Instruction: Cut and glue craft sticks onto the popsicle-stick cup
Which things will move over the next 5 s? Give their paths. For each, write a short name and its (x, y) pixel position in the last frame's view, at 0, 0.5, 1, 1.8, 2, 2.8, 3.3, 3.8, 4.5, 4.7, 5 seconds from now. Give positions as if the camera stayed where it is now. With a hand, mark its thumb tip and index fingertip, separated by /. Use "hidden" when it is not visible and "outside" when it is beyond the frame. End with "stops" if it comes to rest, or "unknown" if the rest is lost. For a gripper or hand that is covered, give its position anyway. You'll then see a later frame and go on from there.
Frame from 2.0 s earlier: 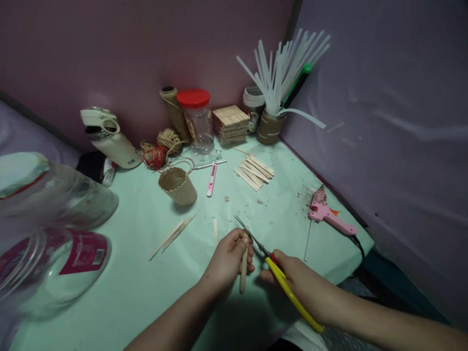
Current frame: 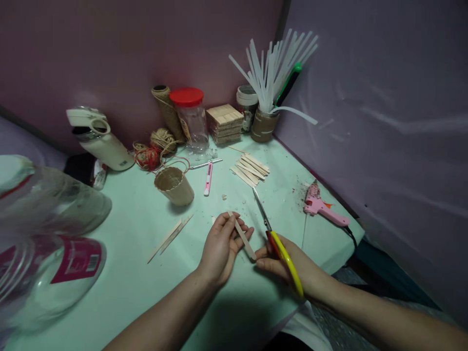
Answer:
red and yellow scissors: (271, 231) (275, 221) (275, 224) (268, 243) (267, 243) (269, 247) (267, 246) (268, 244) (266, 245) (266, 245) (275, 233)
wooden craft stick: (244, 239) (240, 238) (249, 264) (246, 244) (248, 245) (249, 251) (247, 252) (248, 251) (251, 257) (251, 257) (246, 258)
left hand: (237, 214)/(237, 217) (227, 208)/(243, 227) (262, 248)/(256, 250) (251, 224)/(245, 226) (253, 227)/(247, 229) (256, 229)/(251, 234) (253, 232)/(251, 233) (253, 233)/(252, 233) (254, 237)/(254, 238) stops
right hand: (253, 262)/(261, 254) (261, 252)/(270, 244) (264, 250)/(279, 244) (265, 271)/(274, 258) (266, 273)/(275, 258) (260, 260)/(276, 263) (258, 259)/(273, 269) (260, 259)/(276, 269) (255, 255)/(274, 271) (256, 255)/(274, 271) (264, 243)/(281, 256)

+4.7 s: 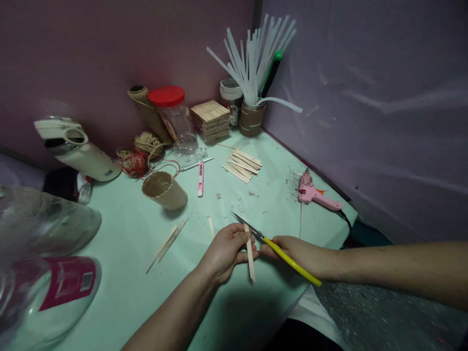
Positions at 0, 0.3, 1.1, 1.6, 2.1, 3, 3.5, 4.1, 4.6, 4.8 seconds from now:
red and yellow scissors: (264, 239) (271, 227) (267, 192) (277, 197) (282, 232) (271, 238) stops
wooden craft stick: (249, 253) (245, 255) (178, 228) (166, 245) stops
wooden craft stick: (211, 227) (211, 227) (211, 227) (211, 227) (230, 235) (250, 246) (252, 248) (253, 252) stops
left hand: (250, 233)/(252, 233) (250, 232)/(249, 233) (183, 227)/(182, 228) (204, 236)/(208, 241) (236, 220)/(236, 219) (253, 227)/(246, 225) (255, 229)/(246, 229) (257, 231)/(250, 232) stops
right hand: (255, 251)/(274, 263) (261, 238)/(279, 249) (270, 190)/(262, 210) (280, 194)/(271, 213) (285, 246)/(281, 259) (265, 259)/(278, 255) (266, 262)/(280, 253) (265, 257)/(279, 256) (263, 256)/(276, 257) (262, 256)/(274, 258)

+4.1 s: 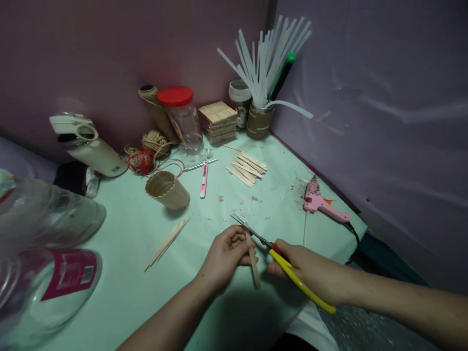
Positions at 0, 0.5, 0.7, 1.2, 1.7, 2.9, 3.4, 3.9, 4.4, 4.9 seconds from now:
red and yellow scissors: (271, 250) (270, 250) (270, 248) (269, 247) (266, 247) (267, 248) (266, 247) (265, 247) (268, 242) (273, 233)
wooden craft stick: (253, 261) (252, 263) (252, 261) (252, 262) (253, 266) (252, 268) (252, 269) (253, 270) (252, 265) (247, 242)
left hand: (258, 239)/(251, 238) (257, 242)/(252, 239) (257, 241)/(252, 238) (257, 240)/(252, 238) (259, 244)/(253, 242) (259, 246)/(253, 242) (259, 246)/(252, 243) (259, 245)/(253, 242) (256, 243)/(252, 240) (241, 226)/(235, 227)
right hand: (265, 267)/(280, 266) (263, 265)/(277, 267) (262, 265)/(275, 267) (261, 262)/(277, 268) (256, 261)/(274, 269) (257, 262)/(274, 268) (256, 261)/(273, 267) (255, 263)/(273, 267) (258, 253)/(276, 262) (263, 268)/(272, 257)

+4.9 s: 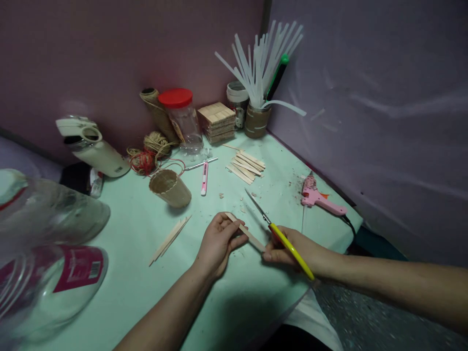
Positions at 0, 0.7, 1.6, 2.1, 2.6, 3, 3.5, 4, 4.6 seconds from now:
red and yellow scissors: (271, 225) (268, 220) (262, 233) (262, 234) (262, 235) (261, 235) stops
wooden craft stick: (246, 233) (243, 259) (239, 238) (242, 240) (243, 242) (242, 244) (241, 247) stops
left hand: (241, 219)/(235, 221) (250, 243)/(253, 244) (242, 217)/(237, 218) (246, 220)/(240, 220) (248, 222)/(242, 223) (247, 223)/(241, 225) (244, 225)/(242, 224) stops
right hand: (262, 258)/(271, 249) (267, 250)/(270, 240) (254, 252)/(267, 251) (253, 257)/(266, 251) (252, 259)/(267, 253) (251, 259)/(264, 254) (252, 252)/(266, 256) stops

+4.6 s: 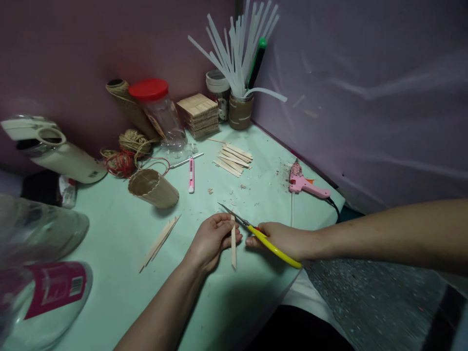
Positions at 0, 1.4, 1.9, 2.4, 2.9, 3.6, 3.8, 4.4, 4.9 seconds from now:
red and yellow scissors: (249, 226) (253, 141) (247, 142) stops
wooden craft stick: (233, 244) (155, 232) (154, 232) (155, 238) (138, 252) stops
wooden craft stick: hidden (226, 169) (226, 169) (226, 169) (226, 169) (233, 178) (228, 179) (229, 177) (227, 169)
left hand: (235, 221)/(234, 219) (154, 233)/(156, 228) (147, 234)/(152, 232) (161, 230)/(162, 226) (217, 188)/(220, 181) (224, 183)/(228, 176) (226, 193)/(228, 184) (230, 211)/(235, 202) (220, 227)/(226, 220)
right hand: (243, 244)/(258, 247) (264, 151)/(260, 144) (255, 146)/(255, 142) (265, 151)/(260, 142) (256, 167)/(248, 169) (250, 180)/(247, 185) (248, 187)/(244, 192) (245, 190)/(237, 194) (239, 182)/(232, 178)

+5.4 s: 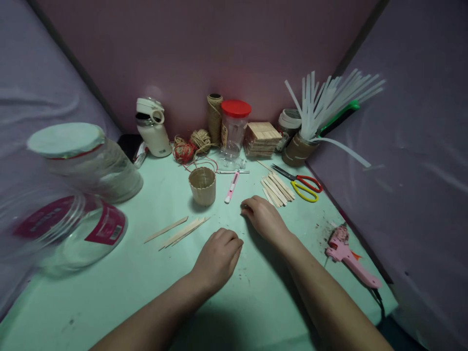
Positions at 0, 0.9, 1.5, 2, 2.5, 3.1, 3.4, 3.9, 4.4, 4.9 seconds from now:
small wood offcut: (242, 212) (241, 211) hidden hidden (236, 232) (238, 236) (237, 235) (235, 231) stops
left hand: (239, 245)/(244, 247) (232, 232)/(236, 226) (246, 210)/(249, 212) (246, 215)/(245, 215) (237, 236)/(235, 231) (237, 237)/(239, 238) (236, 237)/(239, 237) (236, 234)/(234, 230) (233, 232)/(232, 230) (232, 232)/(227, 223)
right hand: (247, 209)/(244, 209) (248, 210)/(244, 213) (263, 199)/(259, 200) (263, 203)/(260, 202) (244, 230)/(239, 225) (245, 230)/(242, 228) (242, 231)/(241, 228) (240, 229)/(241, 226) (234, 228)/(238, 227) (233, 227)/(240, 224)

